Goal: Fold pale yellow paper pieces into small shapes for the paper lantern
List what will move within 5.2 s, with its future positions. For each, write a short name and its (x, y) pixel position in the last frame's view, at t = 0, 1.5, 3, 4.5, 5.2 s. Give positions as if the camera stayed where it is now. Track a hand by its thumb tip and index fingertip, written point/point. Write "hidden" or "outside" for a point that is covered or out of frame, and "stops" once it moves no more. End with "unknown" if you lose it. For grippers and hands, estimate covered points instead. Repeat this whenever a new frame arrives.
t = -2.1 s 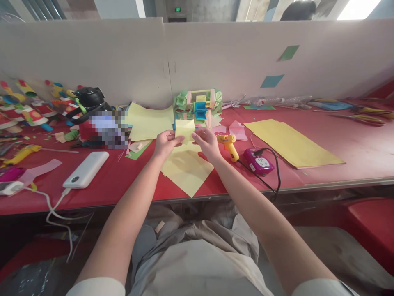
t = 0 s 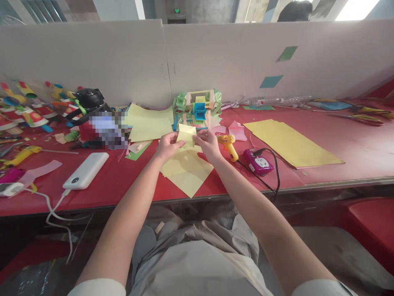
right hand: (193, 135)/(200, 135) (193, 135)/(199, 136) (192, 134)/(193, 136) (193, 134)/(193, 141) (191, 135)/(194, 144)

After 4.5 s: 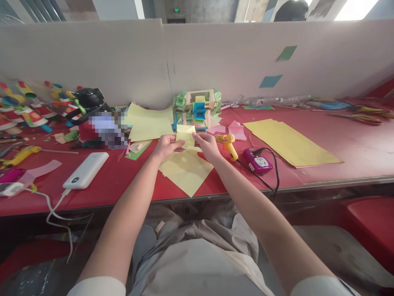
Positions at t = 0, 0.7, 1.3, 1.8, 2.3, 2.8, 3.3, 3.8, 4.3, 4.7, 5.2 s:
left hand: (188, 142)/(186, 142) (188, 141)/(185, 143) (189, 141)/(186, 142) (190, 141)/(189, 140) (187, 140)/(185, 141) (187, 142)/(184, 139) (187, 144)/(184, 131) (186, 144)/(183, 128) (187, 142)/(185, 135) (185, 139)/(184, 137) (186, 140)/(183, 140)
right hand: (192, 133)/(193, 141) (190, 135)/(194, 143) (191, 135)/(196, 144) (189, 136)/(194, 144) (190, 135)/(193, 143) (190, 136)/(194, 144) (193, 134)/(194, 130) (194, 136)/(195, 132) (192, 137)/(197, 137) stops

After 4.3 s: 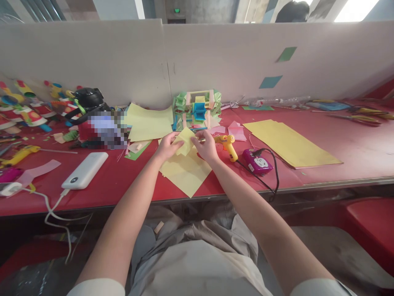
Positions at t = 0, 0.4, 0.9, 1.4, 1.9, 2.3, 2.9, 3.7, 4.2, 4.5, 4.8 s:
small pale yellow paper square: (186, 140) (185, 139) (186, 138) (189, 139) (190, 138) (189, 138) (188, 139) (188, 136) (186, 136) (186, 134) (186, 132)
left hand: (186, 142)/(184, 135) (184, 139)/(184, 138) (186, 140)/(183, 141) (187, 140)/(186, 142) (187, 139)/(185, 142) (186, 139)/(185, 142) (188, 143)/(184, 139) (182, 135)/(179, 135) (180, 136)/(178, 135) stops
right hand: (192, 138)/(196, 137) (194, 138)/(195, 138) (193, 136)/(194, 138) (187, 140)/(193, 145) (188, 138)/(194, 144) (188, 138)/(194, 144) (190, 138)/(190, 139) (190, 140)/(190, 139) (188, 139)/(190, 142) (190, 138)/(195, 141) (192, 137)/(194, 139)

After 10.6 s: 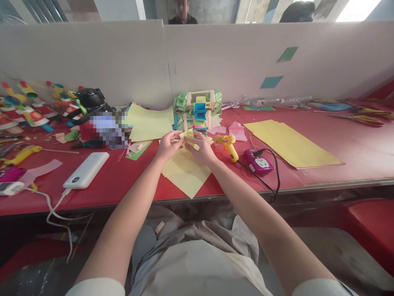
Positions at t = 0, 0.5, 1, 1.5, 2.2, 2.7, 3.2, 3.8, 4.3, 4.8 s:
left hand: (185, 138)/(183, 134) (182, 136)/(182, 134) (182, 136)/(182, 135) (182, 136)/(182, 135) (178, 139)/(178, 136) (179, 137)/(179, 134) (181, 139)/(182, 136) (184, 141)/(183, 139) (181, 143)/(185, 138) (186, 141)/(188, 143)
right hand: (186, 144)/(182, 138) (187, 145)/(181, 139) (187, 145)/(181, 140) (187, 145)/(181, 139) (186, 145)/(183, 141) (191, 140)/(189, 136) (189, 146)/(185, 139) (191, 146)/(184, 141) (187, 144)/(184, 143) (186, 143)/(186, 145)

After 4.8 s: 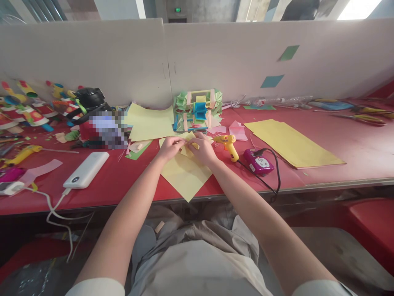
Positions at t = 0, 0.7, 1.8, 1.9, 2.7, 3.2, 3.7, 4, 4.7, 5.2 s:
left hand: (186, 141)/(188, 143) (188, 140)/(186, 143) (182, 143)/(185, 140) (181, 143)/(185, 140) (182, 142)/(185, 139) (182, 142)/(186, 139) (183, 142)/(186, 139) (182, 143)/(186, 139) (185, 142)/(184, 136) (186, 140)/(187, 135)

